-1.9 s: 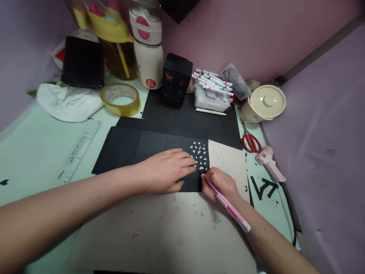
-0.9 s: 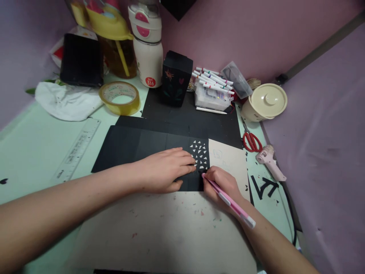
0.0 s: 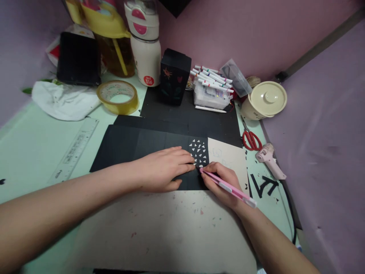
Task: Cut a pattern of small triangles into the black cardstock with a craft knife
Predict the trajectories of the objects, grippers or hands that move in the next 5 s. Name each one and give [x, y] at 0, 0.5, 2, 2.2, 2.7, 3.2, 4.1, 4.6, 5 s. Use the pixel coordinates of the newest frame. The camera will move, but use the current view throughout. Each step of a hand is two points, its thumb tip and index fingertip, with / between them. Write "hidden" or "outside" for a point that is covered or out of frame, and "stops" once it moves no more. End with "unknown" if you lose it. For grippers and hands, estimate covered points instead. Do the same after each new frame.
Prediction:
pink craft knife: [227, 186] [230, 181] [228, 191] [230, 188] [234, 181] stops

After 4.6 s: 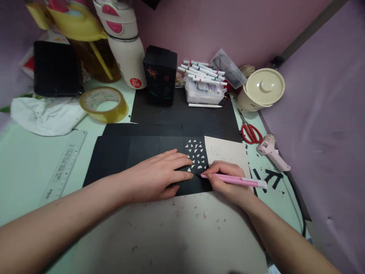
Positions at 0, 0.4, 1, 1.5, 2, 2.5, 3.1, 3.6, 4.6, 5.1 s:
pink craft knife: [233, 180] [233, 180] [231, 181] [231, 181] [230, 180] [231, 180] [230, 183] [225, 183] [256, 158] [258, 164]
left hand: [176, 184]/[194, 179] [176, 184]/[194, 179] [176, 184]/[194, 179] [176, 184]/[194, 179] [176, 184]/[195, 178] [176, 184]/[195, 178] [176, 184]/[196, 178] [177, 184]/[195, 179] [177, 184]/[194, 178] [173, 223]/[185, 191]
right hand: [208, 175]/[205, 179] [208, 175]/[204, 179] [207, 176]/[202, 178] [206, 176]/[201, 178] [207, 176]/[201, 177] [208, 175]/[204, 178] [206, 179]/[201, 178] [206, 171]/[200, 166] [245, 143]/[245, 136] [236, 149]/[228, 146]

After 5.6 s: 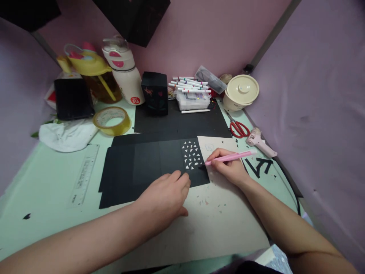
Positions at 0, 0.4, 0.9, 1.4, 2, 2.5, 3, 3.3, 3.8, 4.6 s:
left hand: [187, 211]/[187, 184] [192, 202]/[197, 177] [201, 197]/[202, 172] stops
right hand: [212, 162]/[209, 162] [209, 163]/[214, 164] stops

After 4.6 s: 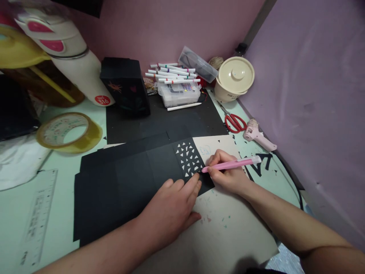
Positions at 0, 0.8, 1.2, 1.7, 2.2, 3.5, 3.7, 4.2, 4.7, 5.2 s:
pink craft knife: [231, 164] [233, 166] [232, 166] [232, 164] [232, 164] [233, 161] [237, 155] [262, 179] [266, 169] [229, 165]
black cardstock with triangle cutouts: [147, 180] [147, 180] [147, 180] [147, 180] [147, 180] [147, 180] [147, 180] [146, 190] [155, 206] [156, 205]
left hand: [200, 214]/[200, 183] [199, 214]/[200, 183] [199, 215]/[200, 183] [199, 214]/[200, 184] [199, 215]/[200, 184] [199, 213]/[200, 183] [199, 214]/[199, 183] [197, 217]/[198, 184] [220, 201]/[205, 172] [194, 183]/[196, 161]
right hand: [207, 169]/[214, 170] [210, 169]/[216, 170] [209, 168]/[215, 170] [209, 169]/[215, 170] [208, 167]/[215, 169] [210, 165]/[217, 167] [215, 154]/[214, 158] [233, 174]/[229, 172] [236, 163]/[230, 160] [208, 157]/[211, 161]

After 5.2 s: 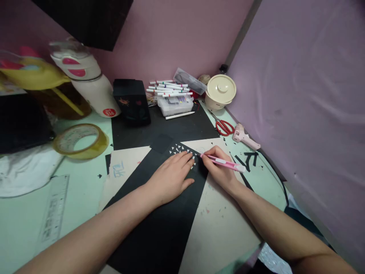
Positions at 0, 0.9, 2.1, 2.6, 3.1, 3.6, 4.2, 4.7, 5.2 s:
pink craft knife: [221, 161] [220, 165] [221, 165] [221, 165] [224, 163] [237, 167] [228, 176] [227, 179] [226, 185]
black cardstock with triangle cutouts: [161, 202] [162, 202] [162, 202] [162, 202] [162, 202] [154, 195] stops
left hand: [193, 180]/[193, 161] [194, 180]/[194, 160] [194, 179]/[194, 160] [194, 180]/[194, 160] [194, 180]/[194, 160] [187, 185]/[197, 170] [192, 183]/[197, 171] stops
right hand: [203, 156]/[206, 159] [201, 159]/[205, 163] [203, 158]/[205, 163] [203, 159]/[205, 164] [205, 156]/[206, 159] [215, 165]/[216, 166] [210, 168]/[210, 174] [208, 171]/[209, 175] [209, 172]/[214, 182]

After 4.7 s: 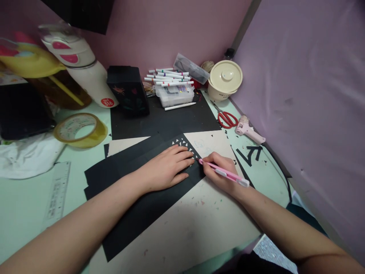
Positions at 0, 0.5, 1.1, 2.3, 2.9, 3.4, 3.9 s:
pink craft knife: [224, 172] [222, 178] [223, 179] [225, 175] [225, 162] [225, 159] [226, 158]
right hand: [205, 163]/[205, 168] [205, 165]/[210, 174] [205, 165]/[209, 174] [204, 164]/[206, 170] [204, 159]/[207, 164] stops

